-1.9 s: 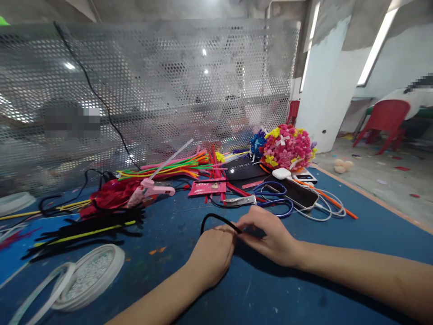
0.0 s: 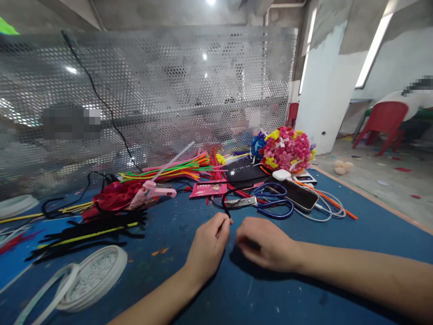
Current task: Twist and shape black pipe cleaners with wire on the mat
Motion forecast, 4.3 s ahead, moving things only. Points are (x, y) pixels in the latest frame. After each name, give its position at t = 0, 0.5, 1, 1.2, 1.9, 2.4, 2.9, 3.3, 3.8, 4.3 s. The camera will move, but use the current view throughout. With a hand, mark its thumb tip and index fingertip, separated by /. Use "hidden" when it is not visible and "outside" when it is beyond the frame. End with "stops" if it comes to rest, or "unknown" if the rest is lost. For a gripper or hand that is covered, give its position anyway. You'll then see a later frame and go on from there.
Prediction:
black pipe cleaner: (225, 204) (239, 205) (270, 219) (301, 233) (239, 219) (252, 205) (257, 201) (248, 206) (243, 197) (229, 214)
left hand: (229, 222)/(234, 229) (235, 233)/(236, 239) (234, 229)/(238, 237) (234, 229)/(238, 236) (234, 231)/(237, 235) (235, 229)/(239, 237) (221, 210)/(225, 218) (239, 234)/(243, 245) (238, 229)/(243, 238) (235, 222)/(236, 221)
right hand: (240, 242)/(237, 242) (241, 228)/(239, 228) (242, 229)/(239, 234) (241, 235)/(237, 229) (246, 229)/(234, 216) (246, 231)/(240, 224) (246, 222)/(240, 223) (246, 202)/(248, 195) (249, 205)/(244, 189) (241, 219)/(238, 205)

